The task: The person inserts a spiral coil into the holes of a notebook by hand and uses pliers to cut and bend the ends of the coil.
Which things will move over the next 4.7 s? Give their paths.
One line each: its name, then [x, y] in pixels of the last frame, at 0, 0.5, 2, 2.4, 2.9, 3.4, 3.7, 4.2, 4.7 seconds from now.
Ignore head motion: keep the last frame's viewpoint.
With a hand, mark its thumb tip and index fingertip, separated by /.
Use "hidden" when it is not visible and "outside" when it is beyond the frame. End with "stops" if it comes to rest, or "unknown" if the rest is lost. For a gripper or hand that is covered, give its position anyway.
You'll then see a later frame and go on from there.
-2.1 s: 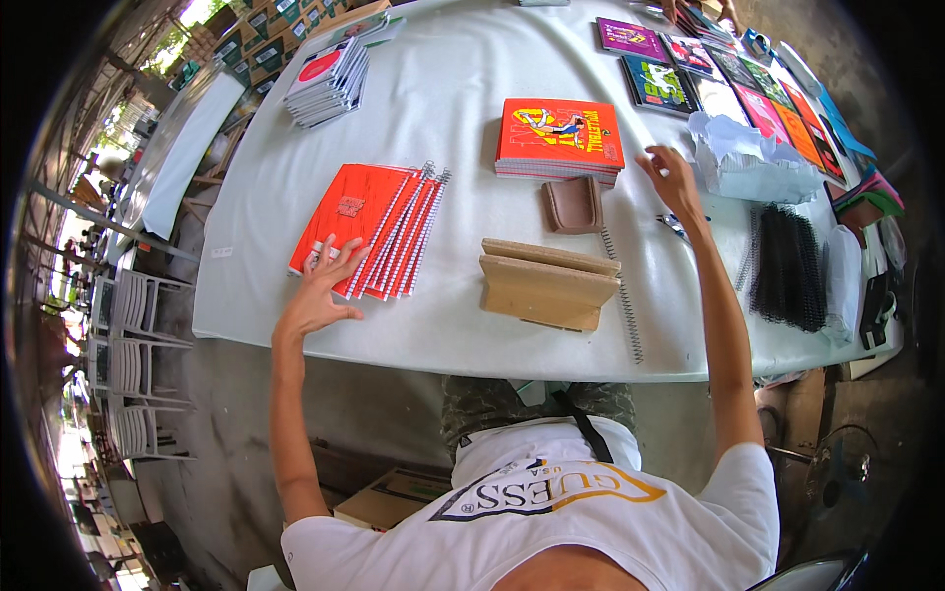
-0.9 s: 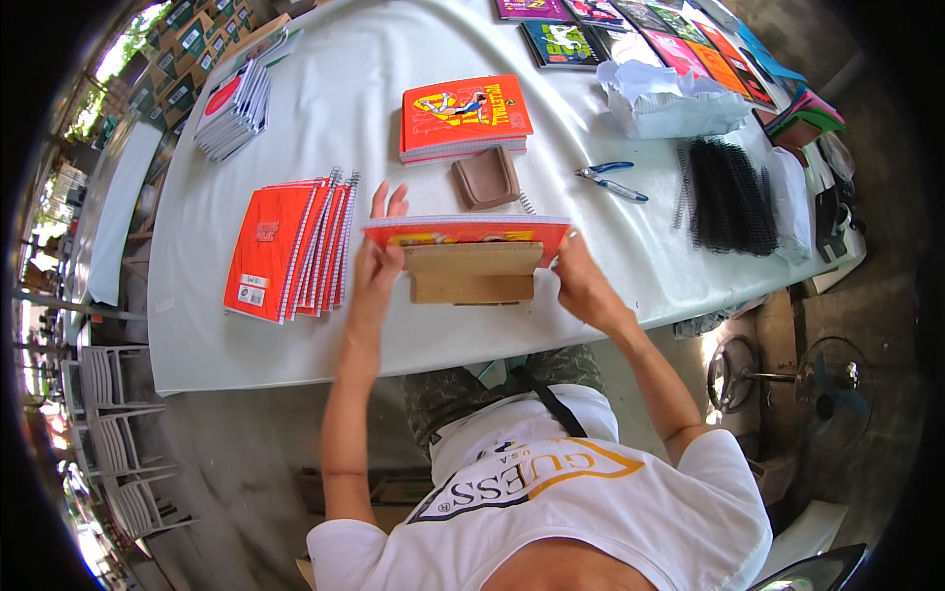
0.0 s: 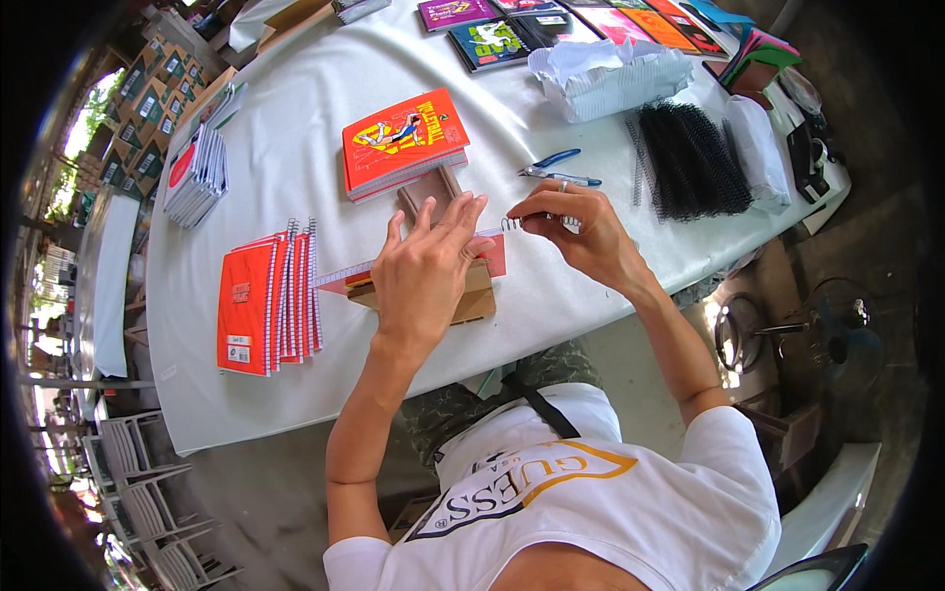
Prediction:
black spiral coil: [564, 222] [557, 220] [565, 235] [562, 242] [554, 235] [520, 232] [503, 236] [475, 243] [436, 250]
brown rubber pad: [430, 194] [430, 194] [517, 211] [492, 220] [467, 221] [440, 224] [428, 221] [411, 237] [385, 244]
left hand: [478, 243]/[482, 195] [469, 242]/[483, 191] [498, 262]/[454, 162] [493, 260]/[440, 164] [466, 266]/[400, 176] [439, 269]/[373, 187] [425, 271]/[360, 192] [396, 269]/[278, 226] [361, 272]/[289, 247]
right hand: [528, 226]/[516, 214] [523, 239]/[513, 225] [554, 204]/[498, 210] [503, 242]/[480, 221] [483, 227]/[455, 218] [460, 210]/[426, 226] [461, 194]/[409, 218] [402, 242]/[391, 237] [391, 239]/[373, 236]

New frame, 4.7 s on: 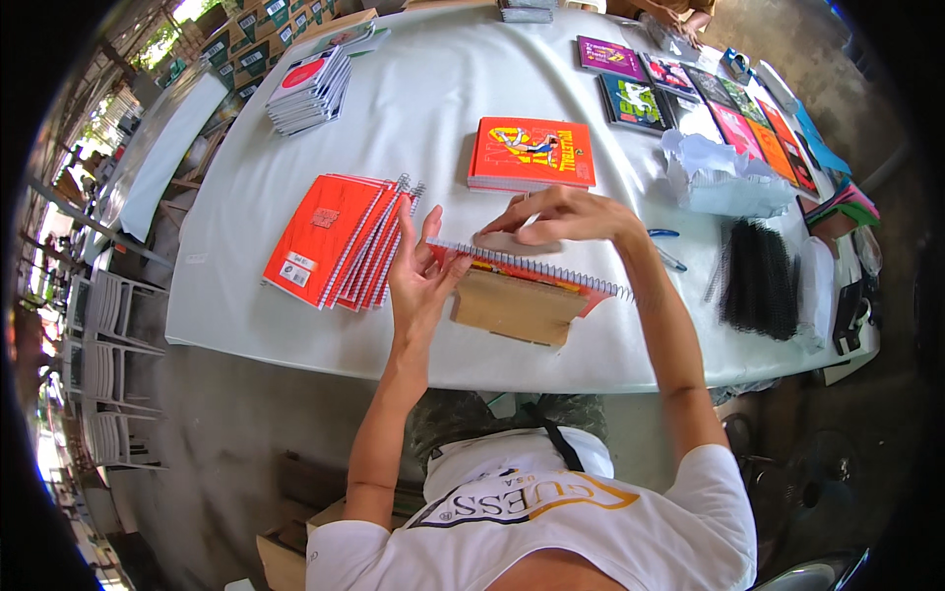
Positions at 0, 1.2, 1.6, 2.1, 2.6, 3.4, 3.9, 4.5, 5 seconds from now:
red volleyball notebook: [520, 276] [511, 263] [512, 254] [510, 256] [344, 160] [303, 233] [320, 235] stops
red volleyball notebook: [533, 151] [533, 151] [533, 151] [533, 151] [533, 151] [533, 151] [539, 154] [546, 209] [521, 271]
black spiral coil: [534, 267] [567, 280] [567, 271] [567, 272] [342, 168] [244, 234] [281, 230] hidden hidden
blue-handled pliers: [663, 247] [651, 244] [580, 354] [572, 356] [654, 242] [672, 251] stops
brown rubber pad: [515, 242] hidden hidden hidden [539, 238] stops
left hand: [473, 256]/[406, 200] [515, 346]/[554, 307] [546, 325]/[568, 281] [538, 316]/[563, 269] [300, 217]/[301, 166] [269, 228]/[288, 181] [290, 263]/[300, 207] [454, 166]/[464, 130] [472, 295]/[447, 224]
right hand: [523, 241]/[494, 229] [651, 260]/[657, 234] [575, 373]/[579, 334] [569, 376]/[565, 352] [650, 250]/[655, 230] [373, 273]/[339, 259] [581, 170]/[603, 174] [619, 250]/[626, 243] [595, 318]/[589, 289]

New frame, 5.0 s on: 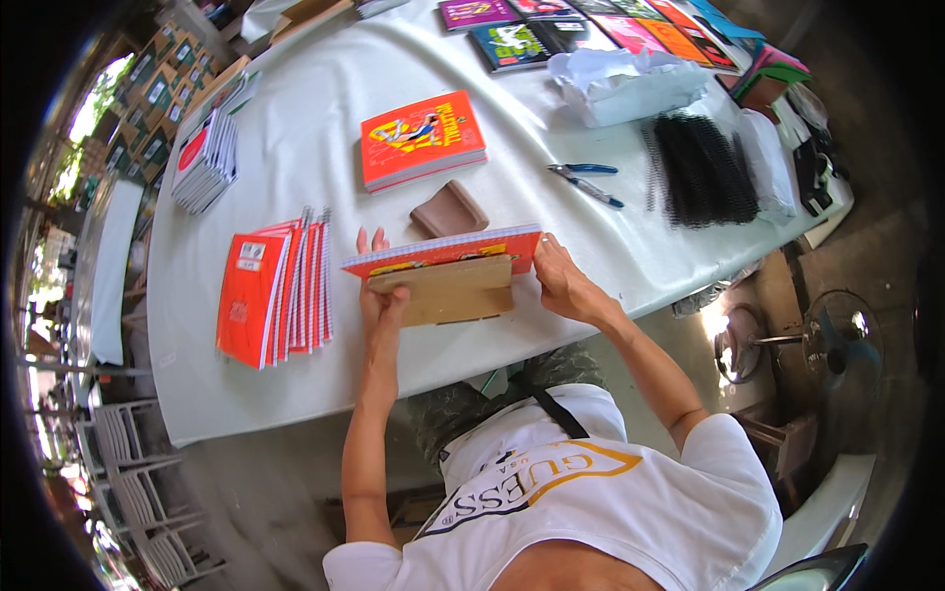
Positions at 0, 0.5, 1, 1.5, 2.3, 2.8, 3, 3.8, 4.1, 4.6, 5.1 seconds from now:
red volleyball notebook: [443, 253] [442, 257] [442, 260] [443, 261] [448, 266] [451, 270] [442, 270] [448, 261] [448, 263] [451, 262] [457, 260]
black spiral coil: hidden hidden [600, 216] [564, 231] [603, 223] [608, 284] [588, 263] [595, 244] [590, 234] [578, 235] [557, 232]
brown rubber pad: [449, 213] [449, 213] [449, 213] [449, 213] [449, 213] [449, 213] [468, 202] [518, 214] [536, 208] [515, 206] [498, 207]
left hand: [400, 298]/[360, 236] [321, 297]/[247, 263] [513, 247]/[510, 191] [513, 243]/[517, 198] [537, 260]/[536, 203] [560, 283]/[558, 207] [539, 278]/[530, 189] [519, 260]/[484, 160] [504, 261]/[469, 165] [485, 259]/[444, 166] [471, 259]/[421, 168]
right hand: [542, 268]/[524, 243] [646, 136]/[644, 134] [557, 226]/[554, 210] [554, 241]/[549, 225] [564, 254]/[550, 233] [487, 211]/[468, 197] [485, 223]/[464, 203] [556, 228]/[520, 220] [552, 219]/[508, 214] [528, 208]/[482, 206] [515, 214]/[470, 218]

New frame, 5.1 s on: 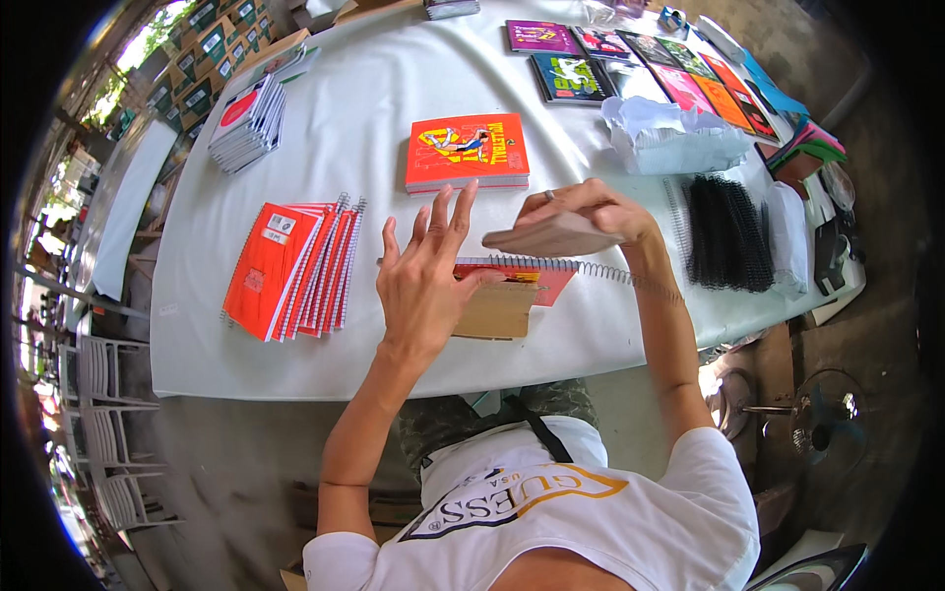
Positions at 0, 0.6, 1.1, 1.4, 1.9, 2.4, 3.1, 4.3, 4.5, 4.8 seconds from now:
red volleyball notebook: [484, 276] [490, 271] [486, 268] [488, 268] [490, 271] [444, 228] [447, 245] [288, 251] [275, 266] [275, 266]
red volleyball notebook: [467, 149] [467, 149] [467, 149] [467, 149] [467, 149] [467, 149] [467, 149] [487, 144] [470, 127] [497, 222]
black spiral coil: [588, 269] [548, 260] [503, 252] [493, 259] [488, 263] [464, 235] [518, 256] [236, 266] [228, 269] hidden
blue-handled pliers: [626, 221] [626, 221] [626, 221] [626, 221] [626, 221] [620, 218] [545, 333] [631, 223] stops
brown rubber pad: [549, 236] [489, 239] [466, 233] [470, 222] [455, 223] [481, 219] stops
left hand: [499, 278]/[473, 182] [472, 271]/[426, 181] [437, 263]/[355, 210] [428, 262]/[355, 212] [420, 264]/[381, 213] [400, 308]/[395, 236] [487, 298]/[493, 245] [321, 292]/[286, 230] [377, 200]/[327, 156] [397, 194]/[411, 149]
right hand: [554, 245]/[508, 239] [504, 243]/[486, 232] [477, 235]/[462, 231] [470, 228]/[456, 222] [446, 238]/[456, 223] [610, 231]/[622, 208] [530, 348]/[531, 314] [524, 149]/[546, 154] [532, 145]/[543, 145] [568, 255]/[575, 242]

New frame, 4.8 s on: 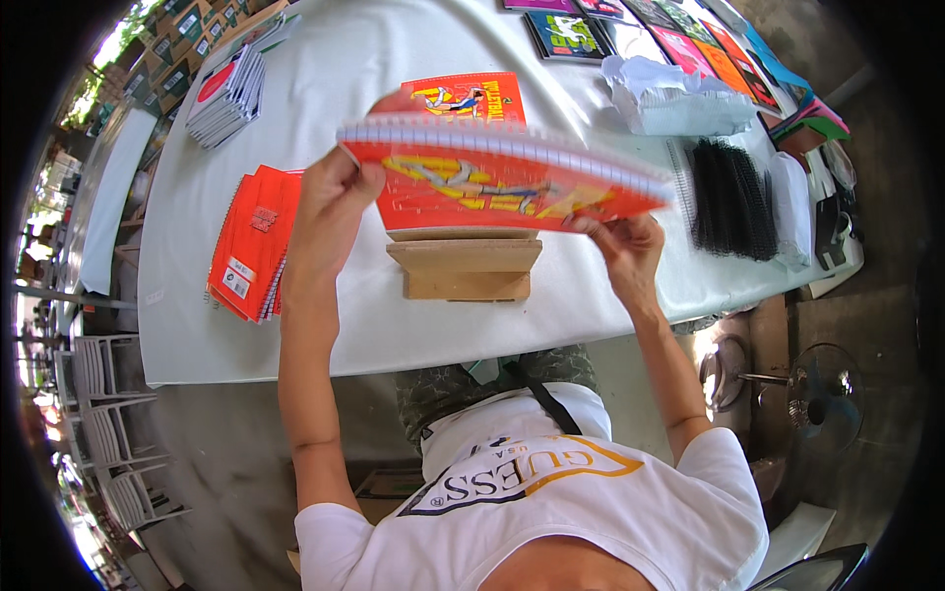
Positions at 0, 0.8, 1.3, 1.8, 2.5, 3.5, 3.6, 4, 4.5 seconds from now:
red volleyball notebook: [499, 180] [479, 230] [459, 236] [456, 239] [457, 248] [459, 238] [461, 237] [465, 240] [477, 237]
black spiral coil: hidden hidden [626, 216] [626, 229] [617, 249] [620, 237] [616, 232] [594, 223] [565, 222]
brown rubber pad: [475, 178] [475, 178] [475, 178] [475, 178] [471, 184] [539, 202] [585, 200] [532, 200] [510, 198]
left hand: [386, 151]/[400, 104] [382, 241]/[263, 173] [544, 234]/[551, 170] [536, 234]/[556, 185] [580, 278]/[584, 201] [530, 243]/[518, 136] [527, 243]/[510, 136] [509, 242]/[487, 140] [490, 240]/[455, 139]
right hand: [572, 216]/[579, 203] [675, 150]/[677, 148] [598, 215]/[592, 198] [585, 234]/[583, 214] [503, 198]/[485, 181] [575, 220]/[538, 201] [602, 212]/[547, 199] [562, 206]/[523, 196] [546, 197]/[505, 195]

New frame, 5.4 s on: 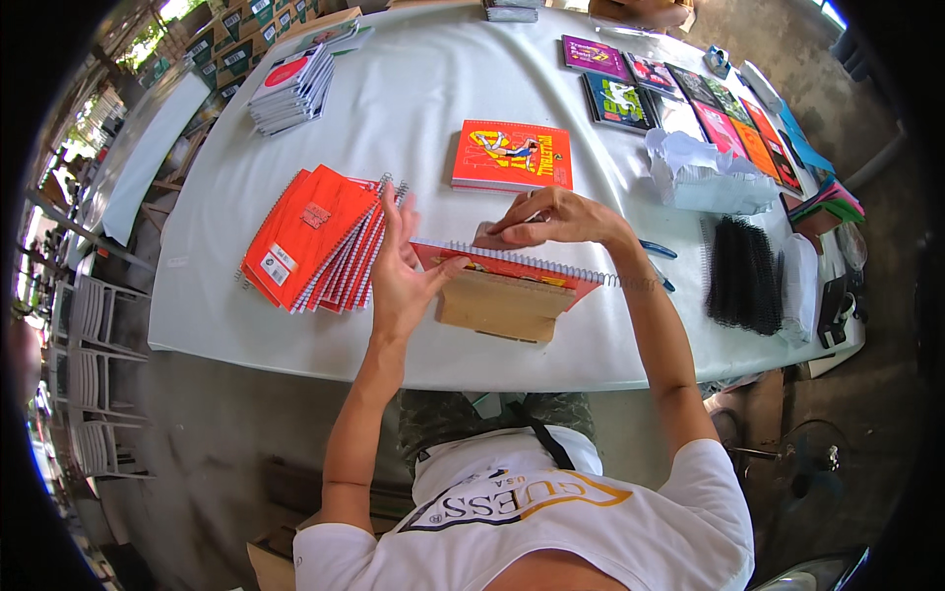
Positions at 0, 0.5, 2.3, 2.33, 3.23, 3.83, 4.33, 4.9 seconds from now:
red volleyball notebook: [505, 270] [511, 269] [490, 251] [490, 252] [344, 186] [278, 250] [299, 238] [298, 233]
red volleyball notebook: [512, 154] [512, 154] [512, 154] [512, 154] [512, 154] [512, 154] [514, 157] [532, 155]
black spiral coil: [549, 266] [528, 260] [549, 265] [549, 265] [240, 159] [214, 258] [258, 232] [265, 229]
blue-handled pliers: [656, 262] [656, 262] [563, 339] [563, 350] [636, 246] stops
left hand: [469, 262]/[392, 185] [450, 252]/[394, 199] [498, 294]/[518, 239] [496, 294]/[517, 240] [214, 249]/[207, 196] [259, 205]/[270, 157] [283, 231]/[295, 168] [444, 149]/[417, 120]
right hand: [521, 235]/[508, 233] [502, 233]/[497, 227] [553, 351]/[542, 329] [554, 349]/[539, 335] [438, 274]/[474, 144] [348, 315]/[333, 311] [560, 175]/[580, 175] [606, 195]/[615, 192]

